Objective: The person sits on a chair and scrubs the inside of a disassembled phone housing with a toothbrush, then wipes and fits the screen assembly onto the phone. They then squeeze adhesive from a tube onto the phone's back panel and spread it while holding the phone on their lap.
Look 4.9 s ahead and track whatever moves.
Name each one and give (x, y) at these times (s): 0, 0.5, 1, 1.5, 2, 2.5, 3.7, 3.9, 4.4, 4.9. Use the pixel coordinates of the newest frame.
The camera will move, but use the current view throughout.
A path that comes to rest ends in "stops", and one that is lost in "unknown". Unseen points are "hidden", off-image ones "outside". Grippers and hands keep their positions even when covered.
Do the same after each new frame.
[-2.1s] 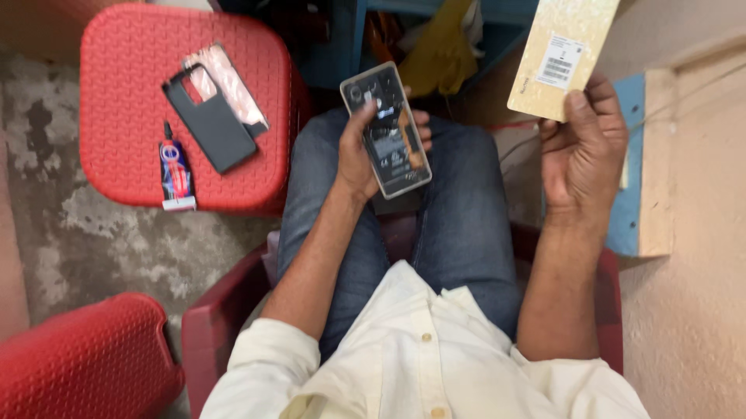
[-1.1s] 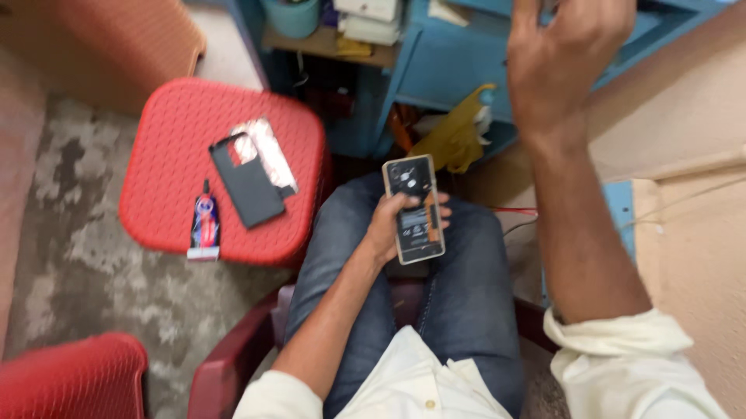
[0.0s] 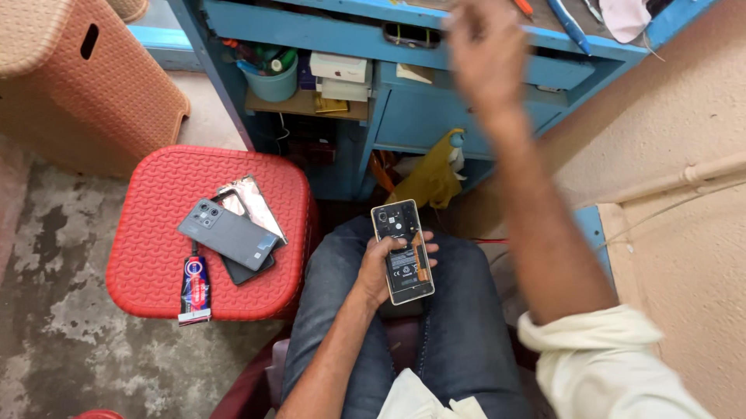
small gray screwdriver: hidden hidden hidden (455, 250) (453, 250) (448, 241) (448, 237) (449, 238) (443, 239) (441, 241)

